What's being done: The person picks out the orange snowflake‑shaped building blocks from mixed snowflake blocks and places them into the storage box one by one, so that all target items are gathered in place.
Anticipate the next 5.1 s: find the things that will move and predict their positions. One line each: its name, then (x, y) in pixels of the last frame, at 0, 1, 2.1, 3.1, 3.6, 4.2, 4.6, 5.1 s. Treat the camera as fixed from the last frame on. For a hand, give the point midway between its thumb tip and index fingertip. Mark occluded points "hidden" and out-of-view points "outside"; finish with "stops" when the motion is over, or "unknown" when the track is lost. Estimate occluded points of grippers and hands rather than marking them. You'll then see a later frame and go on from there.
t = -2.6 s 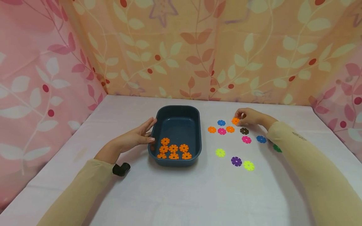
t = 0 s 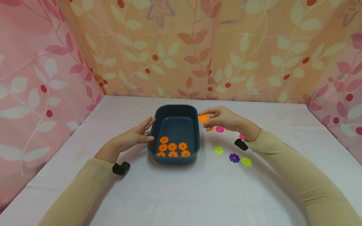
orange snowflake block: (204, 118) (181, 123) (173, 137) stops
right hand: (201, 119) (179, 124) (172, 139) (172, 130) (185, 118) (204, 115) (214, 114) (224, 118)

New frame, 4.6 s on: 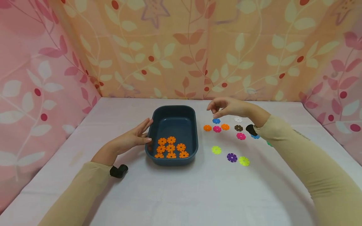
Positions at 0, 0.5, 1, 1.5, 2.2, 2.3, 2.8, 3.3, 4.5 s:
orange snowflake block: (225, 127) (225, 127) (225, 127) (225, 127) (225, 127) (225, 127) (227, 126) (226, 122) (215, 117)
right hand: (211, 115) (221, 118) (226, 119) (225, 124) (224, 127) (224, 127) (225, 128) (226, 123) (215, 117)

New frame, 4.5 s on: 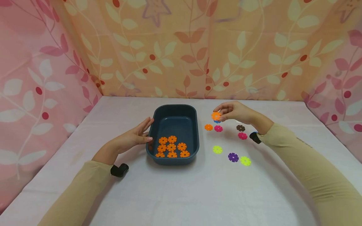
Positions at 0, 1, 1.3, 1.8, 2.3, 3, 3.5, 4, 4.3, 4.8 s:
orange snowflake block: (216, 116) (194, 119) (189, 121) (183, 128) (180, 127) (182, 135) (182, 135) (182, 139) stops
right hand: (216, 116) (194, 117) (188, 120) (181, 126) (179, 127) (180, 135) (179, 136) (175, 132) (174, 131) (176, 122)

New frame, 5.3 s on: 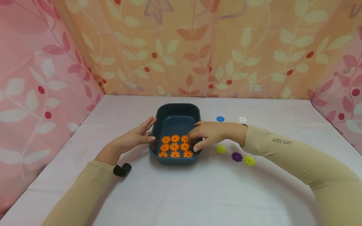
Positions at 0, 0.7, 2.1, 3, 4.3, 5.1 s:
orange snowflake block: (211, 127) (211, 127) (211, 127) (212, 126) (210, 120) (202, 108)
right hand: (190, 148) (189, 157) (217, 121) (211, 127) (208, 118) (200, 107)

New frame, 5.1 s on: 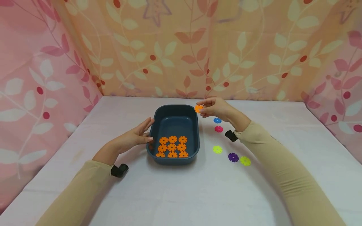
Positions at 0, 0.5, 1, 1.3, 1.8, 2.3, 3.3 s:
orange snowflake block: (199, 109) (191, 110) (182, 112) (177, 112) (168, 118) (166, 128) (165, 131)
right hand: (198, 108) (190, 108) (182, 111) (177, 111) (168, 117) (165, 125) (165, 128)

